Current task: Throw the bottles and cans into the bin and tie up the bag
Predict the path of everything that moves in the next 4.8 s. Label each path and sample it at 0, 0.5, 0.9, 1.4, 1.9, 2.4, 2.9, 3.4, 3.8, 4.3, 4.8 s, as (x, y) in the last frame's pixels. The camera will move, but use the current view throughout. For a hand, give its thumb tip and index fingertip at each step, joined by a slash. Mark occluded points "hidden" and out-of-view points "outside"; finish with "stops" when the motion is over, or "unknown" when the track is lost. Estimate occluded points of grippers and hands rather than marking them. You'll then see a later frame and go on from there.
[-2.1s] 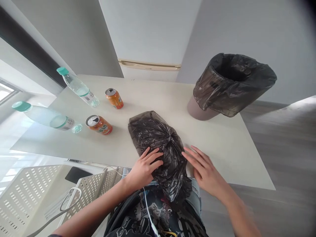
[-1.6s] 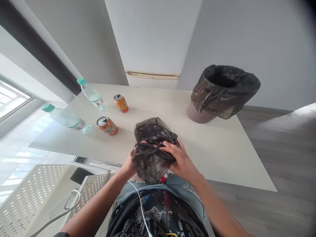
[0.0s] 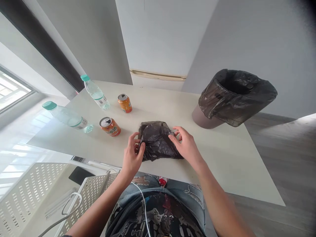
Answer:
folded black plastic bag: (157, 140) (154, 139) (154, 139) (155, 140) (157, 149) (153, 145) (150, 141) (149, 140) (148, 141) (147, 140) (145, 141)
left hand: (144, 143)/(140, 134) (151, 146)/(156, 136) (158, 147)/(155, 133) (157, 150)/(157, 138) (147, 173)/(154, 169) (139, 141)/(141, 141) (153, 145)/(152, 133) (151, 145)/(151, 131) (151, 145)/(152, 131) (145, 144)/(144, 129) (153, 158)/(152, 148)
right hand: (171, 134)/(172, 130) (161, 143)/(156, 135) (158, 142)/(154, 131) (159, 144)/(156, 131) (172, 178)/(166, 163) (167, 143)/(166, 144) (163, 132)/(161, 126) (154, 139)/(152, 129) (154, 139)/(151, 129) (154, 139)/(152, 129) (162, 133)/(159, 131)

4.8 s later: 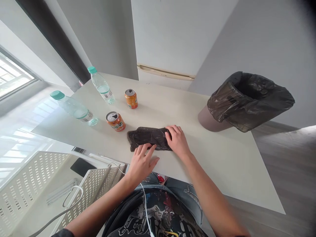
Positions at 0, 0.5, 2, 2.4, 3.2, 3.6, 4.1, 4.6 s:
folded black plastic bag: (150, 138) (162, 153) (167, 145) (167, 146) (169, 145) (167, 143) (201, 154) (245, 168)
left hand: (157, 156)/(157, 146) (158, 176)/(163, 161) (165, 149)/(169, 136) (165, 148)/(168, 136) (165, 149)/(170, 135) (165, 149)/(172, 137) (154, 167)/(161, 174) (189, 127)/(176, 134)
right hand: (167, 132)/(164, 129) (180, 163)/(175, 162) (170, 145)/(171, 132) (170, 145)/(171, 131) (173, 145)/(177, 130) (169, 144)/(168, 132) (205, 157)/(206, 144) (249, 171)/(254, 160)

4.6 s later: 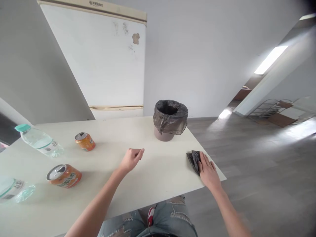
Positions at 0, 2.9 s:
folded black plastic bag: (196, 162) (176, 164)
clear bottle with teal cap: (9, 190) (99, 83)
left hand: (144, 149)/(137, 160) (149, 207)/(144, 188)
right hand: (199, 162)/(199, 153) (82, 50)/(106, 62)

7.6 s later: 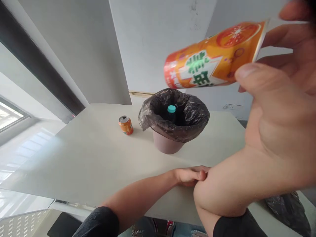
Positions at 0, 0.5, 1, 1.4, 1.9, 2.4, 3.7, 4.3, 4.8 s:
orange soda can: hidden (184, 108) (181, 117) (178, 124) (178, 124) (178, 124) (178, 124) hidden hidden
orange soda can: (126, 125) (126, 125) (126, 125) (126, 125) (123, 123) (124, 129) (196, 97) (183, 119) (183, 119)

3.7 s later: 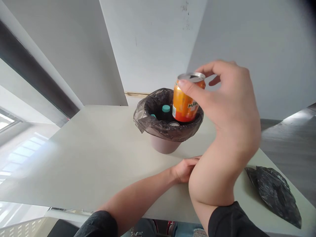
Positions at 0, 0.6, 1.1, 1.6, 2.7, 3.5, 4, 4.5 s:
orange soda can: (188, 97) (177, 119) (177, 119) (177, 119) hidden hidden hidden hidden
translucent black bin liner: (167, 118) (167, 118) (167, 118) (174, 105) (170, 107) (174, 109) (171, 108) (172, 110)
left hand: (204, 166)/(213, 166) (211, 160)/(215, 165) (125, 91)/(122, 108) (124, 83)/(126, 92) (164, 78)/(158, 76) (170, 90)/(171, 103) (169, 83)/(167, 86) (149, 94)/(154, 96)
right hand: (180, 83)/(190, 79) (205, 109)/(200, 105) (197, 122)/(186, 113) (224, 82)/(223, 86) (174, 80)/(171, 73) (185, 81)/(179, 93) (176, 84)/(178, 99) (199, 97)/(202, 102)

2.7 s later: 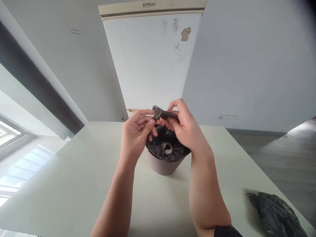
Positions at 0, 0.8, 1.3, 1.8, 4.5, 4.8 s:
folded black plastic bag: (276, 215) (276, 215) (276, 215) (276, 215) outside outside
translucent black bin liner: (166, 138) (170, 139) (167, 138) (170, 135) (240, 183) (240, 183)
left hand: (159, 118)/(155, 114) (166, 125)/(167, 135) (163, 121)/(163, 121) (148, 123)/(153, 124) unknown
right hand: (169, 117)/(166, 111) (177, 120)/(173, 130) (170, 122)/(172, 134) (193, 126)/(196, 130) outside outside

